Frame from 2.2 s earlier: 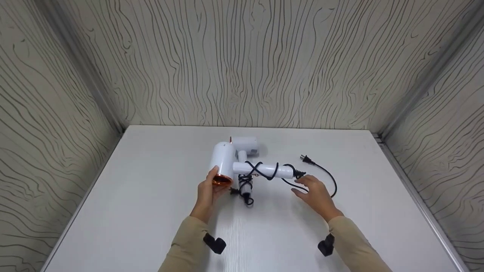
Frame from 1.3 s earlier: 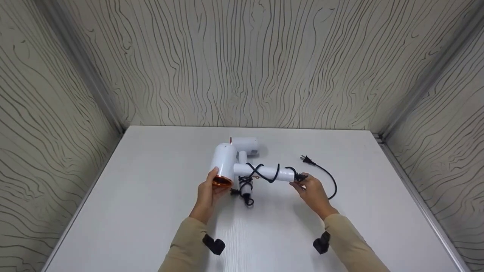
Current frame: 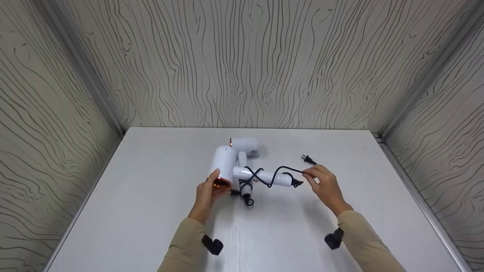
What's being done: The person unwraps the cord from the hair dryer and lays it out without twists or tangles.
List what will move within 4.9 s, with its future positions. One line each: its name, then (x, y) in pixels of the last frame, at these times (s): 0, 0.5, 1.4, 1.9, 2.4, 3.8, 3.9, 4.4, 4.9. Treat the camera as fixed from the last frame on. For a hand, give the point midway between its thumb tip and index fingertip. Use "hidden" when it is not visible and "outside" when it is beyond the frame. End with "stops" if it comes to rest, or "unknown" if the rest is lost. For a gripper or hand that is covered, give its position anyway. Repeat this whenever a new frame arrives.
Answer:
right hand: (309, 181) (310, 184) (314, 192) (318, 196) (321, 202) (322, 209) (322, 209) (316, 204) (303, 196)

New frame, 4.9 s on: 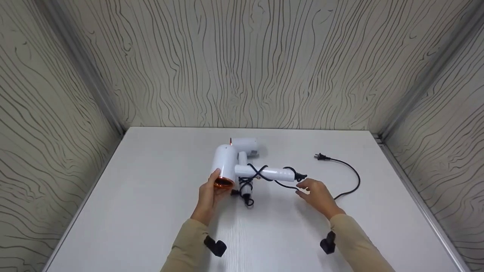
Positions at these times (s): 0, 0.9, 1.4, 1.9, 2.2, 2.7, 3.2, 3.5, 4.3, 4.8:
right hand: (303, 196) (295, 194) (301, 191) (303, 183) (305, 181) (306, 183) (304, 190) (303, 197) (313, 202) (315, 206)

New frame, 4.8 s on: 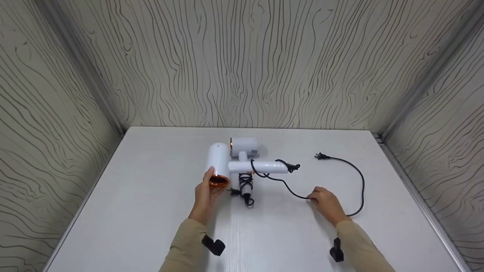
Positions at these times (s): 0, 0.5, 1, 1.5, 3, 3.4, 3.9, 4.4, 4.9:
white hair dryer with black cord: (234, 167) (233, 168) (236, 168) (238, 169) (240, 170) (240, 170) (241, 170) (242, 173) (242, 177)
left hand: (221, 178) (220, 178) (224, 178) (226, 179) (227, 180) (227, 180) (228, 180) stops
right hand: (315, 205) (319, 207) (316, 206) (314, 206) (290, 193) (285, 186) (282, 187) unknown

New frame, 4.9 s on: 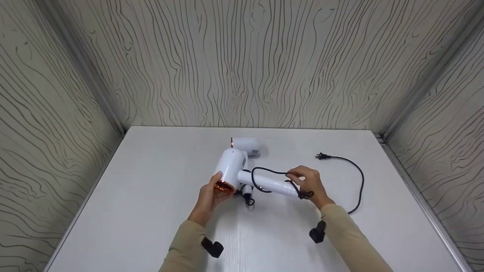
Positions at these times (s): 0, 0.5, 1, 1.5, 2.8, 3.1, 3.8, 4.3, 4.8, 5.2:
white hair dryer with black cord: (243, 177) (242, 177) (240, 175) (236, 173) (233, 166) (234, 166) (234, 167) (236, 169) stops
left hand: (231, 183) (230, 183) (228, 183) (224, 181) (219, 178) (221, 178) (221, 177) (224, 178) stops
right hand: (293, 182) (299, 179) (304, 179) (305, 182) (311, 201) (318, 209) (328, 211) (338, 204) (333, 204) (325, 197)

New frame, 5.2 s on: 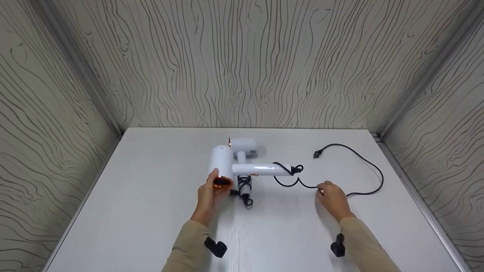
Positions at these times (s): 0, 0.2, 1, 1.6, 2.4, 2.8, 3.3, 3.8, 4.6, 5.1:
white hair dryer with black cord: (237, 169) (237, 169) (237, 168) (238, 170) (239, 176) (239, 176) (236, 175) (233, 173) (230, 168) (227, 164)
left hand: (225, 180) (226, 180) (226, 180) (225, 180) (227, 183) (227, 183) (223, 183) (220, 182) (217, 179) (214, 175)
right hand: (323, 197) (318, 190) (294, 192) (293, 191) (303, 181) (306, 179) (307, 179) (306, 183) (299, 192) (297, 198)

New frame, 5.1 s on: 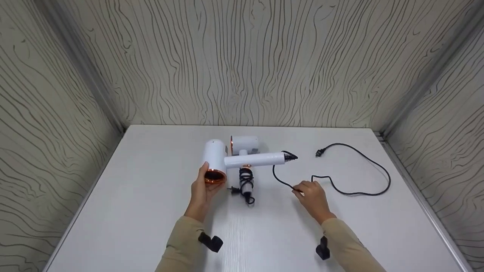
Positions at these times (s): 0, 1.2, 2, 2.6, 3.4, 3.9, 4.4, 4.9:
left hand: (216, 173) (219, 173) (221, 174) (221, 175) (217, 175) (213, 173) (207, 170) (206, 171)
right hand: (299, 196) (293, 198) (288, 191) (299, 178) (312, 172) (319, 175) (329, 179) (330, 178)

